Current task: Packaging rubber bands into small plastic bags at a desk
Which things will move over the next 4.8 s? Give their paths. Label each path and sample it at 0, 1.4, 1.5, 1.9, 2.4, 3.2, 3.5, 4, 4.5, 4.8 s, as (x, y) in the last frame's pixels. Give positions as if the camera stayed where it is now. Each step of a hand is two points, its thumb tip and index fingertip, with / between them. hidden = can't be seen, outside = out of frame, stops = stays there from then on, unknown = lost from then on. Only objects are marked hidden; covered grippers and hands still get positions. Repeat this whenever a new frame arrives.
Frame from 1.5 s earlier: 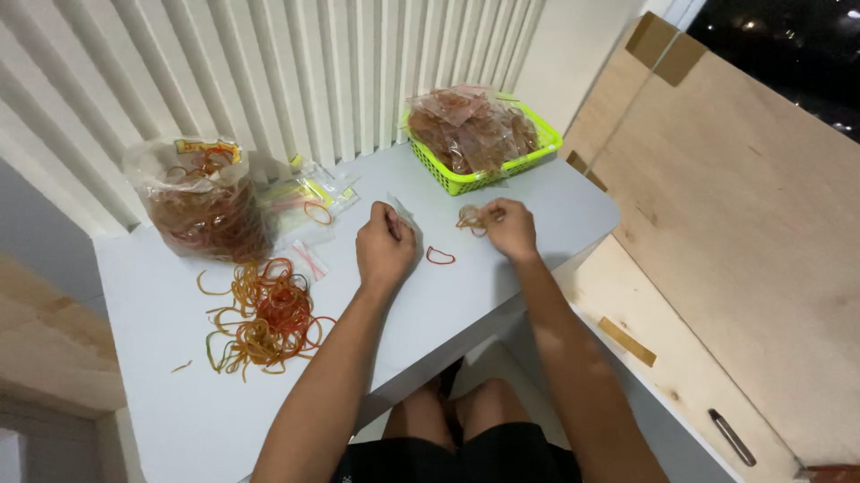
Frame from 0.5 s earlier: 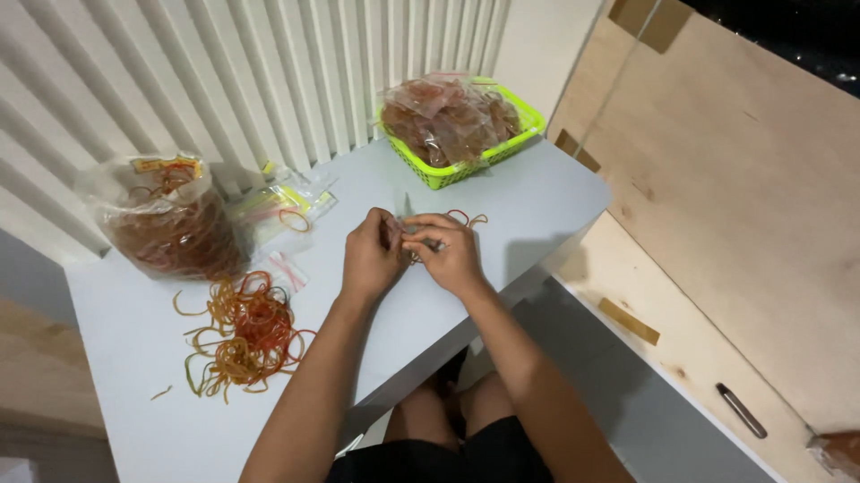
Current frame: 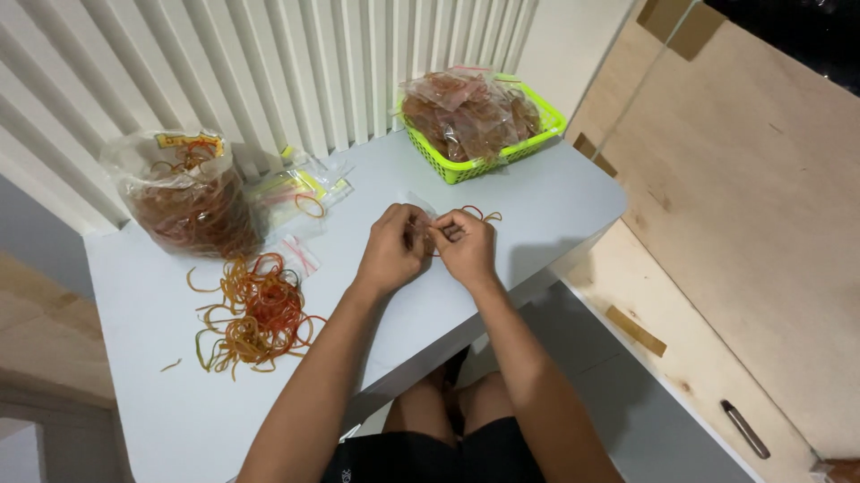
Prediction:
small clear zip bag: (419, 215) (432, 208) (432, 215) (419, 211) (433, 214) (401, 204) (405, 208) (416, 215) (430, 232) (428, 215)
red rubber band: (444, 245) (444, 245) (444, 245) (444, 245) (444, 245) (444, 245) (450, 243) (422, 249) (426, 241) hidden
yellow-brown rubber band: (493, 216) (493, 216) (493, 216) (493, 216) (493, 216) (489, 214) (467, 231) hidden hidden hidden
left hand: (420, 232)/(424, 221) (439, 245)/(433, 238) (427, 237)/(425, 238) (414, 228)/(407, 227) (420, 226)/(411, 225) (407, 225)/(398, 220) (407, 225)/(399, 216) (412, 226)/(405, 219) (419, 230)/(421, 222) (438, 242)/(439, 229)
right hand: (431, 230)/(436, 226) (445, 228)/(451, 240) (440, 232)/(448, 241) (430, 231)/(434, 221) (435, 225)/(444, 222) (487, 215)/(485, 209) (467, 246)/(458, 218) (436, 244)/(436, 232) (432, 225)/(437, 222) (444, 226)/(448, 222)

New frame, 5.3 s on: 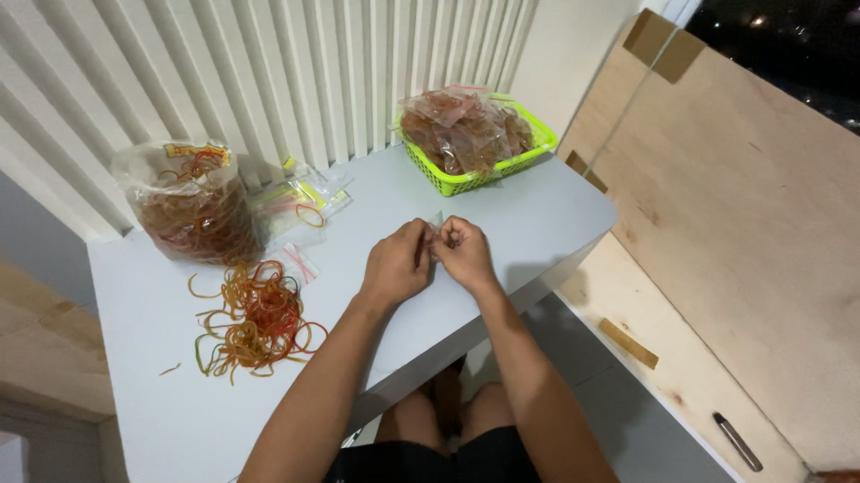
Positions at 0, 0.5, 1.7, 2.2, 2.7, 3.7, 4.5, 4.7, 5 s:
small clear zip bag: (434, 231) (421, 237) (426, 239) (413, 231) (429, 234) (433, 234) (433, 243) (428, 236) (425, 241)
left hand: (425, 249)/(427, 240) (416, 252)/(410, 245) (418, 248)/(411, 253) (430, 246)/(422, 253) (425, 253)/(419, 248) (419, 243)/(414, 245) (422, 242)/(430, 234) (416, 232)/(422, 234) (407, 223)/(414, 224)
right hand: (435, 244)/(441, 245) (423, 251)/(427, 237) (428, 246)/(434, 245) (438, 248)/(436, 245) (436, 243)/(438, 248) (433, 244)/(440, 222) stops

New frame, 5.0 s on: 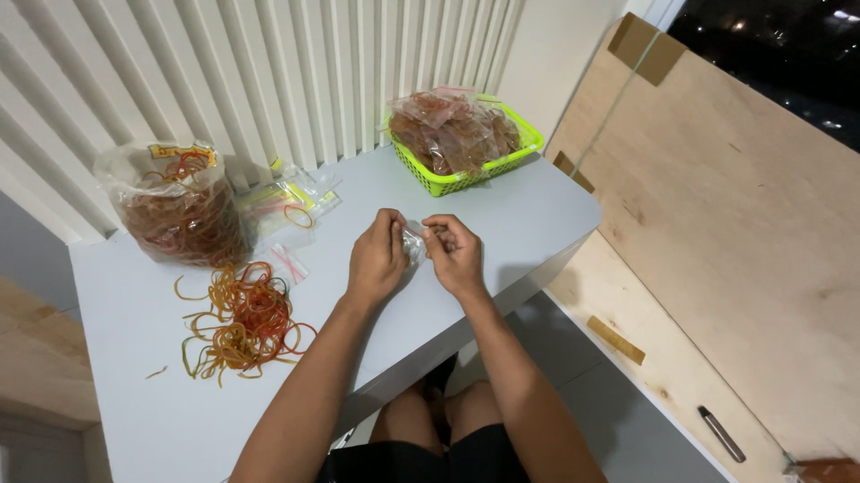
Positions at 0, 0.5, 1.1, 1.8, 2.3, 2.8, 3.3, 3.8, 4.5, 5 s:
small clear zip bag: (414, 241) (413, 241) (413, 257) (417, 260) (415, 261) (413, 271) (413, 275) (410, 270) (401, 253) (410, 248)
left hand: (395, 224)/(402, 225) (395, 222)/(398, 226) (405, 227)/(404, 230) (408, 228)/(406, 238) (409, 233)/(408, 233) (416, 243)/(417, 239) (415, 244)/(416, 240) (412, 242)/(414, 240) (395, 224)/(407, 234) (396, 219)/(404, 233)
right hand: (428, 232)/(425, 225) (424, 236)/(421, 240) (426, 232)/(426, 232) (427, 235)/(425, 235) (426, 237)/(425, 237) (421, 242)/(420, 240) (420, 242)/(421, 242) (419, 244)/(419, 245) (414, 253)/(415, 259) (428, 238)/(429, 249)

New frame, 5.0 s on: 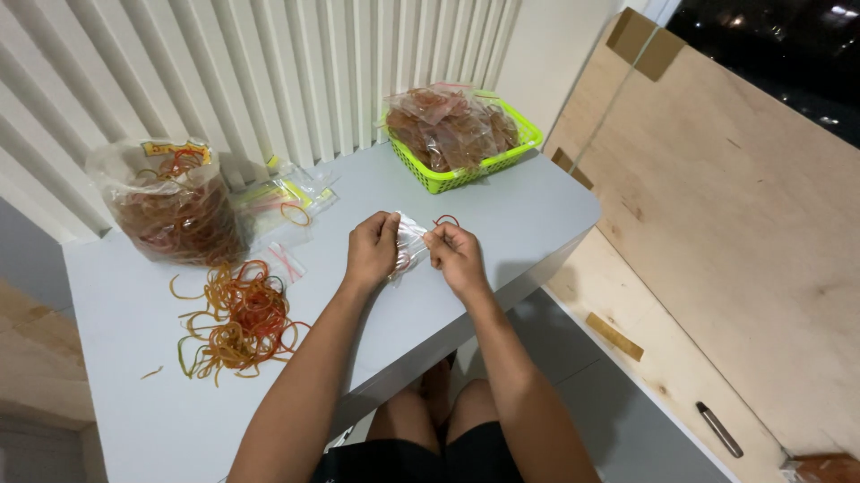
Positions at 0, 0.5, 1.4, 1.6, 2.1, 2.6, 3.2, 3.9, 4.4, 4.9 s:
small clear zip bag: (408, 244) (420, 229) (443, 83) (443, 103) (436, 96) stops
red rubber band: (446, 223) (446, 223) (446, 223) (446, 223) (437, 225) (313, 264) (316, 266) stops
left hand: (394, 215)/(402, 229) (400, 222)/(404, 224) (401, 233)/(405, 226) (404, 232)/(405, 224) (408, 234)/(413, 233) (410, 231)/(410, 234) (420, 241)/(421, 243) stops
right hand: (426, 234)/(427, 245) (442, 218)/(440, 217) (479, 98)/(479, 98) (486, 135)/(492, 117) (451, 220)/(448, 222) (323, 256)/(318, 247) (266, 271)/(251, 266) (273, 246)/(266, 235) (269, 260)/(263, 247) (272, 258)/(261, 251)

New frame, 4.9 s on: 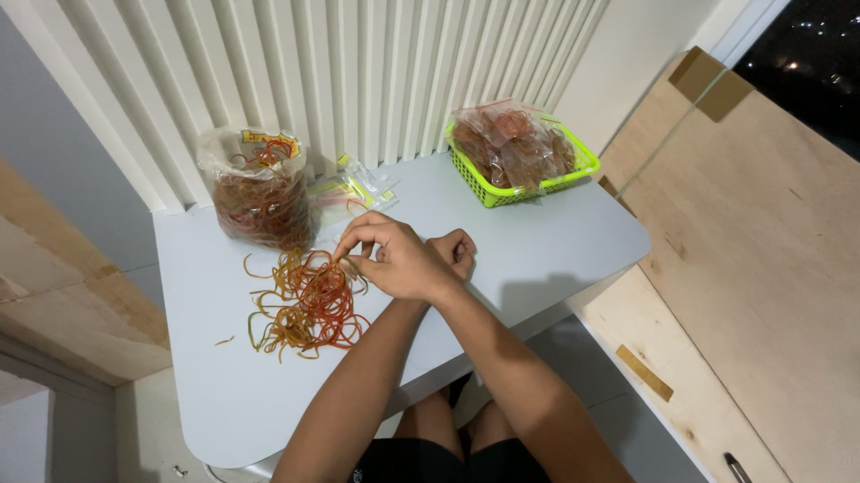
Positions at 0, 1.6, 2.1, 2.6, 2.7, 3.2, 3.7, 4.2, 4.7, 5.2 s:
small bunch of red and brown rubber bands: hidden (378, 246) (353, 253) (357, 269) (351, 283) (335, 265) (342, 270) (326, 257) (330, 260) (329, 271)
left hand: (467, 252)/(470, 254) (388, 238)/(401, 246) (469, 244)/(467, 243) (468, 254)/(472, 255) stops
right hand: (343, 259)/(335, 251) (394, 237)/(391, 232) (372, 249)/(366, 240) (354, 276)/(348, 260) (350, 289)/(348, 273) (338, 256)/(335, 248) (346, 268)/(346, 261) (331, 248)/(328, 232) (331, 253)/(325, 236) (330, 269)/(323, 245)

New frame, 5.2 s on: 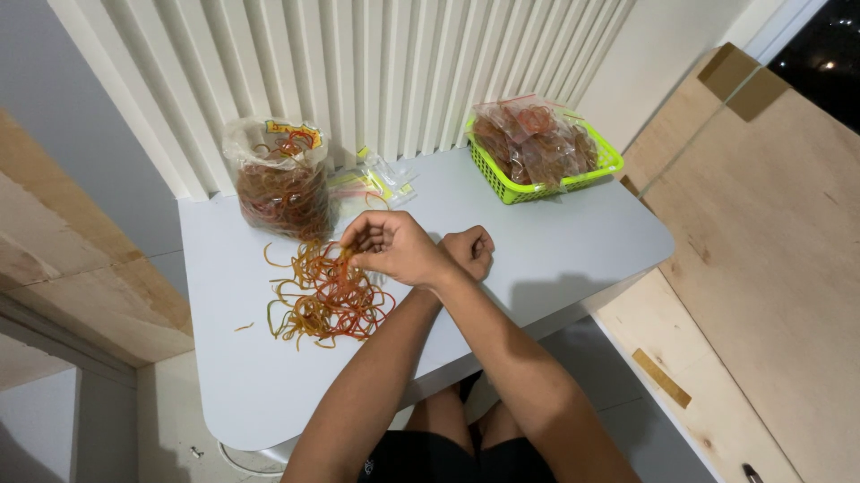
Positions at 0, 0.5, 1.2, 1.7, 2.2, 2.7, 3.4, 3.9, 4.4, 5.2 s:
small bunch of red and brown rubber bands: (345, 264) (413, 239) (524, 236) (519, 233) (519, 232) (524, 228) (518, 231) (528, 239) stops
small clear zip bag: hidden hidden (382, 217) (382, 208) (469, 197) (481, 224) (459, 228) (478, 240) (468, 232) (479, 229)
left hand: (486, 252)/(489, 252) (486, 249)/(484, 251) (454, 229)/(450, 227) (416, 230)/(406, 213) (475, 237)/(475, 215) (498, 261)/(520, 235) (458, 248)/(460, 241) (457, 219)/(462, 216) (455, 225)/(444, 208) (494, 255)/(492, 243)
right hand: (347, 262)/(340, 238) (412, 218)/(419, 199) (526, 236)/(528, 222) (519, 236)/(519, 229) (530, 232)/(535, 220) (535, 233)/(541, 218) (514, 232)/(517, 219) (498, 245)/(503, 214) (498, 245)/(493, 234) (495, 239)/(499, 230)

